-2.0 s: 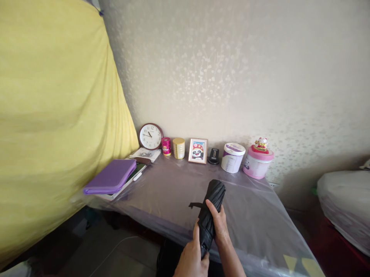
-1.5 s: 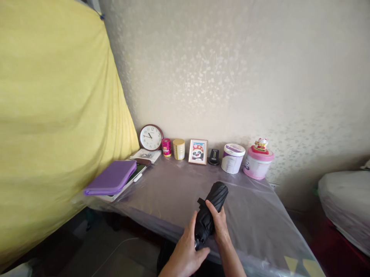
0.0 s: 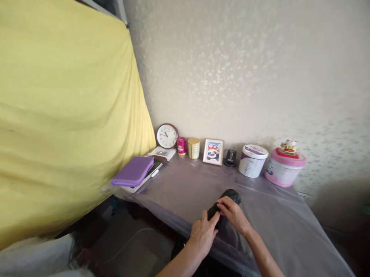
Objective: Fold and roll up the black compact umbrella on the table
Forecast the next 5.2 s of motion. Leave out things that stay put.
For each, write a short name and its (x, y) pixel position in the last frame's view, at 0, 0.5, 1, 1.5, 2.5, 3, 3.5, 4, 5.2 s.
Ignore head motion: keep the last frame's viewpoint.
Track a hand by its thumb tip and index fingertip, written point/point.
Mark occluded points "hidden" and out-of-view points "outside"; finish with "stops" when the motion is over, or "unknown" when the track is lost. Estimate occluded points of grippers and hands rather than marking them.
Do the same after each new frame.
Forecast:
black compact umbrella: (223, 207) (220, 209) (220, 211) (220, 212) (221, 216) (216, 219) (212, 216) (206, 207) (235, 201)
left hand: (215, 232)/(219, 212) (206, 241)/(207, 210) (198, 242)/(207, 212) (198, 245)/(207, 211) (210, 251)/(206, 212) (207, 247)/(204, 224) (191, 227)/(188, 206) (189, 226)/(185, 209) (204, 228)/(197, 235)

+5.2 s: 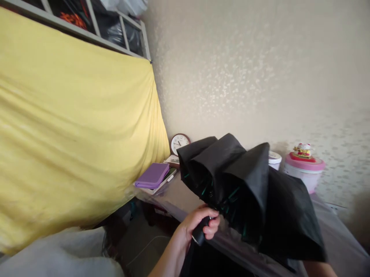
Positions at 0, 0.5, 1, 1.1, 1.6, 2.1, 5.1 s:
black compact umbrella: (243, 192) (239, 198) (232, 207) (235, 209) (241, 218) (242, 221) (235, 215)
left hand: (216, 215)/(211, 221) (215, 219)/(211, 228) (228, 231)/(222, 217) (227, 233)/(223, 219) (219, 234)/(222, 215) (219, 236)/(218, 213) (224, 238)/(218, 215)

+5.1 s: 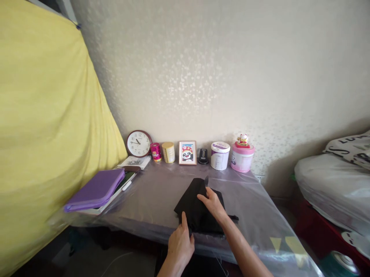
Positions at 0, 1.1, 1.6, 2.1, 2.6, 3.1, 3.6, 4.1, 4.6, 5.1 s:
left hand: (189, 235)/(183, 213) (189, 238)/(193, 211) (185, 235)/(189, 209) (182, 232)/(188, 209) (187, 233)/(185, 209) (188, 231)/(186, 209) (187, 233)/(185, 209) (187, 232)/(185, 216) (190, 237)/(195, 210) (187, 233)/(190, 208)

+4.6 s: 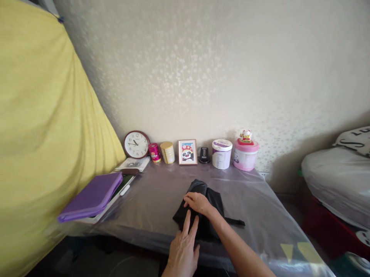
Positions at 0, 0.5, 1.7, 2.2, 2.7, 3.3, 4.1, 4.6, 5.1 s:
left hand: (193, 246)/(197, 217) (189, 242)/(192, 213) (190, 237)/(188, 211) (189, 232)/(180, 209) (189, 235)/(184, 211) (190, 242)/(187, 218) (185, 246)/(194, 213) (183, 249)/(189, 214) (184, 248)/(187, 214)
right hand: (186, 198)/(183, 203) (192, 208)/(186, 206) unknown

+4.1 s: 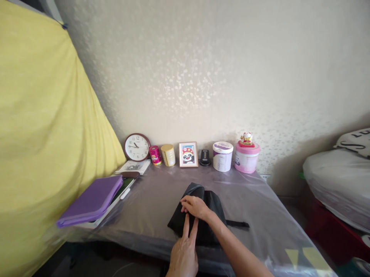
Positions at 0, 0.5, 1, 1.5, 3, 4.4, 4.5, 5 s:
left hand: (187, 252)/(196, 218) (185, 255)/(191, 218) (186, 254)/(189, 218) (188, 250)/(188, 217) (188, 252)/(187, 220) (183, 248)/(192, 219) stops
right hand: (184, 203)/(180, 205) (189, 199)/(186, 199) (198, 180)/(196, 184) (226, 201)/(224, 204) (190, 187)/(190, 186) (190, 195)/(186, 193) (192, 186)/(189, 184) (193, 182)/(192, 185)

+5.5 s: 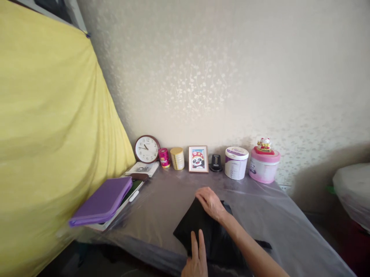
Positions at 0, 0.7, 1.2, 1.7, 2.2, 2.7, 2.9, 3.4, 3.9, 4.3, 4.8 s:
black compact umbrella: (208, 231) (207, 228) (207, 227) (206, 228) (205, 228) (206, 228) (206, 228) (204, 228) (205, 228) (204, 224) (207, 227)
left hand: (192, 261)/(201, 234) (192, 269)/(196, 231) (196, 263)/(192, 228) (197, 268)/(195, 230) (199, 274)/(199, 237) outside/(203, 238) (195, 276)/(208, 236) (194, 268)/(202, 235) (195, 271)/(199, 232) (197, 263)/(194, 228) (200, 272)/(200, 232)
right hand: (198, 197)/(195, 198) (232, 200)/(229, 201) (230, 214)/(228, 218) (227, 207)/(222, 206) (201, 201)/(201, 197) (195, 207)/(197, 201) (194, 211)/(192, 205) (201, 220)/(194, 219) (215, 190)/(212, 190) (236, 209)/(231, 214) (239, 222)/(237, 217)

